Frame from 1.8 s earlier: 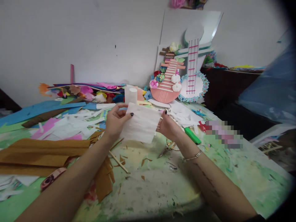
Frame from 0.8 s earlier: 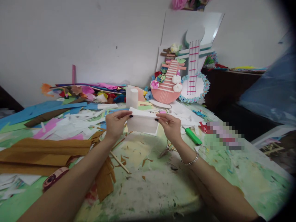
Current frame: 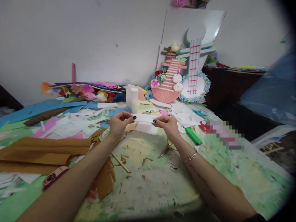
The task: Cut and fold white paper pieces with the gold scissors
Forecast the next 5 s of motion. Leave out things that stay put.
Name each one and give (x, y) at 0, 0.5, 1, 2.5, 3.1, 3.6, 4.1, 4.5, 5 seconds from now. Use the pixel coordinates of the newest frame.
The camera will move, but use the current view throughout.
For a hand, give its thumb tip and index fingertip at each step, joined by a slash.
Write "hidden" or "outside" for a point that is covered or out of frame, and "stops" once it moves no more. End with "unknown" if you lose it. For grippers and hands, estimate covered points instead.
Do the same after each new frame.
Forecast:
thin white paper sheet: (145, 123) (143, 130) (143, 131) (142, 132) (146, 133) (146, 133) (144, 132) stops
left hand: (136, 117)/(132, 117) (135, 137)/(135, 132) (136, 137)/(133, 138) (133, 138)/(129, 138) (135, 140)/(142, 143) (139, 142)/(142, 143) (135, 139)/(135, 140) (136, 140)/(135, 139) (129, 140)/(130, 139)
right hand: (154, 120)/(156, 121) (153, 135)/(154, 132) (154, 138)/(155, 138) (156, 139)/(155, 135) (156, 139)/(155, 136) (156, 139)/(155, 137) (156, 138)/(152, 138) (153, 139)/(144, 143) (157, 142)/(156, 143)

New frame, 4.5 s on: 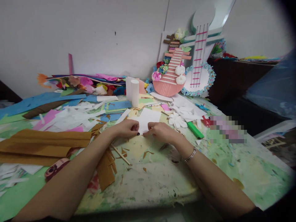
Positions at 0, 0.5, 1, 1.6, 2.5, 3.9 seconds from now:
thin white paper sheet: (144, 126) (144, 126) (143, 126) (144, 126) (147, 123) (152, 118)
left hand: (136, 133)/(136, 132) (130, 134)/(130, 132) (123, 134)/(126, 133) (122, 133)/(125, 133) (147, 120)/(145, 118) (145, 111)/(144, 111)
right hand: (154, 133)/(145, 137) (158, 135)/(157, 136) (165, 135)/(158, 136) (164, 136)/(157, 135) (158, 131)/(161, 130) (160, 116)/(159, 111)

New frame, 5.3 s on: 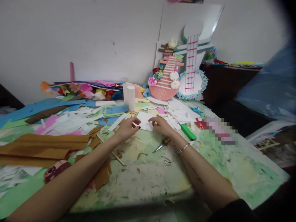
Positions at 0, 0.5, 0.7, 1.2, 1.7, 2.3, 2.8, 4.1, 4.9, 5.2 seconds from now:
small thin pale stick: (136, 125) (132, 131) (132, 130) (150, 126) (144, 130) (142, 140) (142, 140) (142, 141) (140, 147) hidden
left hand: (139, 127)/(140, 125) (135, 134)/(137, 133) (134, 132)/(136, 131) (145, 142)/(147, 141) (149, 150)/(146, 150) (148, 160)/(142, 164) (148, 161)/(140, 165) (148, 163)/(141, 168) (145, 145)/(141, 151) (143, 141)/(137, 149)
right hand: (157, 126)/(148, 123) (151, 133)/(147, 126) (150, 131)/(147, 128) (150, 126)/(148, 127) (144, 128)/(141, 128) (145, 144)/(139, 144) (142, 144)/(139, 144) (144, 144)/(141, 145) (156, 126)/(147, 124) (148, 125)/(146, 121)

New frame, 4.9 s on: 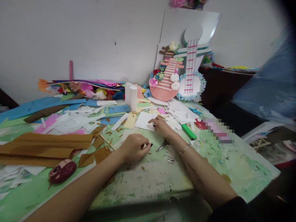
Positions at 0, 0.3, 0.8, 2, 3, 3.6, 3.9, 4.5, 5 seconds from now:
thin white paper sheet: (145, 121) (145, 121) (146, 121) (138, 129) (131, 134) (134, 141) (131, 140) (124, 136) (121, 132)
left hand: (150, 144)/(145, 150) (147, 141)/(141, 148) (143, 130)/(143, 135) (139, 123)/(138, 119) (131, 118)/(124, 113) (136, 127)/(135, 125) (132, 123)/(130, 121) (125, 119)/(123, 117) (122, 117)/(120, 112)
right hand: (157, 126)/(149, 124) (150, 125)/(148, 121) (153, 125)/(153, 124) (143, 129)/(139, 124) (142, 130)/(143, 138) (141, 132)/(137, 134) (143, 131)/(141, 136) (142, 131)/(141, 137) (176, 140)/(166, 137)

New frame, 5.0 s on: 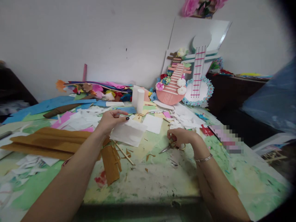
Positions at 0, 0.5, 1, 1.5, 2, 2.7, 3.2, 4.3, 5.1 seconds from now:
thin white paper sheet: (129, 132) (128, 135) (128, 122) (133, 133) (133, 137) (133, 136) (132, 136) (134, 139) (135, 139)
gold scissors: (171, 145) (162, 144) (163, 134) (160, 137) (159, 137) (159, 137) stops
left hand: (130, 118)/(128, 114) (130, 127)/(127, 124) (124, 116)/(122, 113) (131, 122)/(128, 119) (134, 125)/(131, 123) (132, 125)/(129, 123) (131, 124)/(129, 122) (134, 128)/(131, 126) (134, 129)/(131, 126)
right hand: (180, 145)/(170, 140) (169, 148)/(159, 141) (168, 134)/(153, 138) (169, 133)/(150, 145) (168, 133)/(152, 145) (164, 138)/(151, 144) (165, 137)/(151, 144) (164, 140)/(151, 149) (167, 135)/(149, 150)

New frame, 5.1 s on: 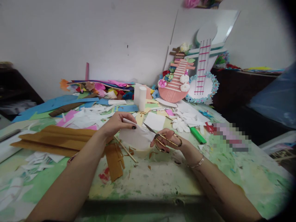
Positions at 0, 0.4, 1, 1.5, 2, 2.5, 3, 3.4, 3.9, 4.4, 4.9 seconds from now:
left hand: (136, 126)/(134, 124) (138, 129)/(139, 121) (140, 133)/(143, 123) (139, 134)/(143, 127) (139, 132)/(141, 125) (138, 128)/(137, 122) (139, 130)/(139, 124) (137, 127)/(137, 123) (137, 129)/(137, 126) (138, 131)/(138, 128) (137, 127)/(136, 127)
right hand: (170, 132)/(152, 147) (163, 139)/(151, 145) (162, 141)/(149, 147) (165, 141)/(149, 148) (163, 140)/(151, 147) (166, 140)/(151, 146) (161, 142)/(150, 146) (165, 140)/(154, 144) (164, 144)/(148, 125) (167, 141)/(145, 129) (164, 140)/(147, 131)

